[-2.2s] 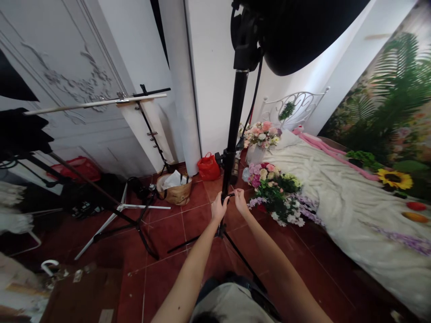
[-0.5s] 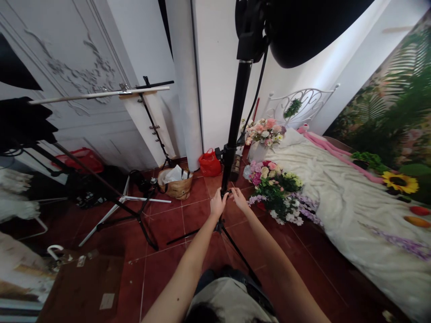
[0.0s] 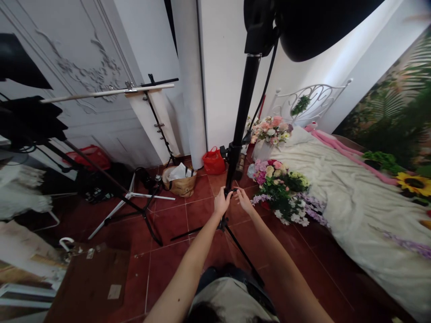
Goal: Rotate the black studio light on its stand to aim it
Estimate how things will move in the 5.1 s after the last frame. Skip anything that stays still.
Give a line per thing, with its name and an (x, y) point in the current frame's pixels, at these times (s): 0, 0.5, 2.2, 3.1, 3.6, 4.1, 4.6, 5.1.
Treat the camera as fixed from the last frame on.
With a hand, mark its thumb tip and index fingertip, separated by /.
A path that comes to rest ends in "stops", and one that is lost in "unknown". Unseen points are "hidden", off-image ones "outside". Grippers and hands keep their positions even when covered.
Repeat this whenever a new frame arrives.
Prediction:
left hand: (231, 193)/(227, 188) (231, 193)/(226, 189) (290, 271)/(287, 258) unknown

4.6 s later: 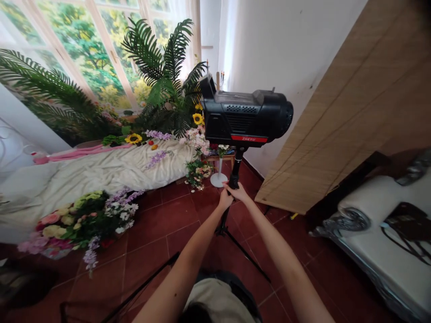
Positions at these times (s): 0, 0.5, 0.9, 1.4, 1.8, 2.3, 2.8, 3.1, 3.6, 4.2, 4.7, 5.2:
black LED studio light with red label on stand: (242, 140) (254, 98) (261, 73) (259, 79) (258, 81) (257, 81) (256, 82) (254, 81) (252, 81) hidden hidden hidden
left hand: (235, 193)/(234, 186) (234, 190)/(233, 183) (240, 180)/(240, 178) (237, 177)/(235, 183) (238, 178)/(235, 183) (238, 178)/(236, 183) (240, 177)/(237, 183) (240, 183)/(236, 184) (212, 238)/(210, 234) (132, 314)/(137, 312) outside outside
right hand: (224, 186)/(226, 185) (226, 166)/(228, 168) (226, 162)/(233, 158) (236, 202)/(234, 198) (240, 200)/(240, 195) (239, 194)/(236, 201) (240, 192)/(239, 203) (240, 199)/(247, 203) (243, 197)/(253, 203) (235, 205)/(230, 213) outside outside

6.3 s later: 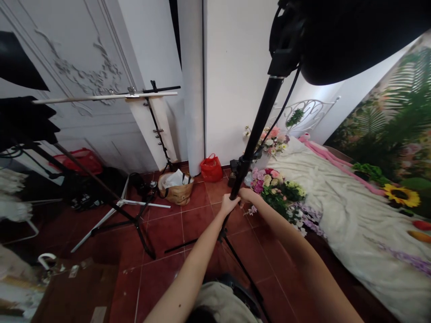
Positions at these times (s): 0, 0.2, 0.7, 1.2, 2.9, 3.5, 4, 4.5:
black dome reflector lamp on stand: (279, 65) (279, 64) (279, 64) (279, 63) (276, 64) (284, 50) (253, 142) (251, 148)

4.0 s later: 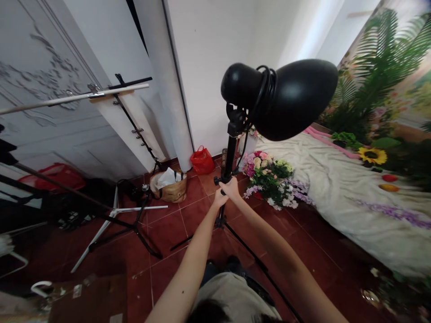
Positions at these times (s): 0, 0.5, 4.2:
right hand: (221, 183)/(223, 182) (227, 200)/(231, 185) unknown

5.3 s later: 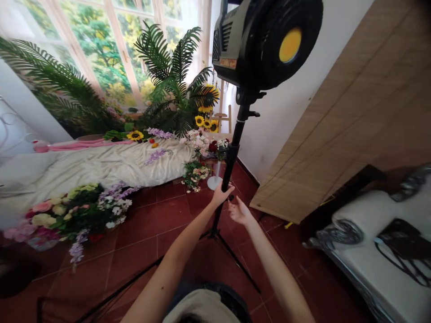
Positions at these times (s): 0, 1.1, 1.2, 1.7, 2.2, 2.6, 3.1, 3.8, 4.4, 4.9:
black LED studio light with red label on stand: (251, 77) (252, 78) (252, 77) (253, 77) (253, 76) (247, 107) (239, 137) stops
right hand: (237, 195)/(231, 201) (229, 198)/(232, 197) (232, 196)/(232, 200) (235, 195)/(236, 190) (222, 151)/(224, 152) (223, 157)/(225, 161) (221, 175)/(223, 177) (231, 190)/(235, 187) (234, 193)/(233, 194) (232, 197)/(233, 199)

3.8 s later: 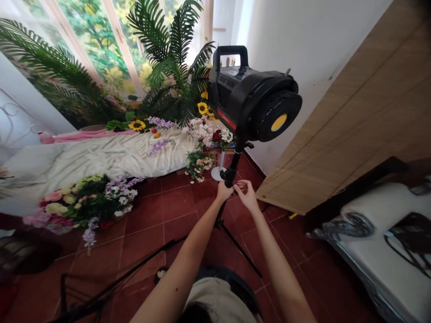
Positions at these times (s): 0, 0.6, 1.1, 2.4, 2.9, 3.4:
left hand: (236, 186)/(233, 186) (236, 184)/(233, 185) (236, 183)/(233, 184) (239, 185)/(235, 183) (203, 232)/(200, 227) outside
right hand: (236, 187)/(239, 182) (238, 189)/(237, 190) (237, 194)/(237, 195) (237, 193)/(241, 199) (236, 195)/(234, 195) (167, 231)/(170, 235)

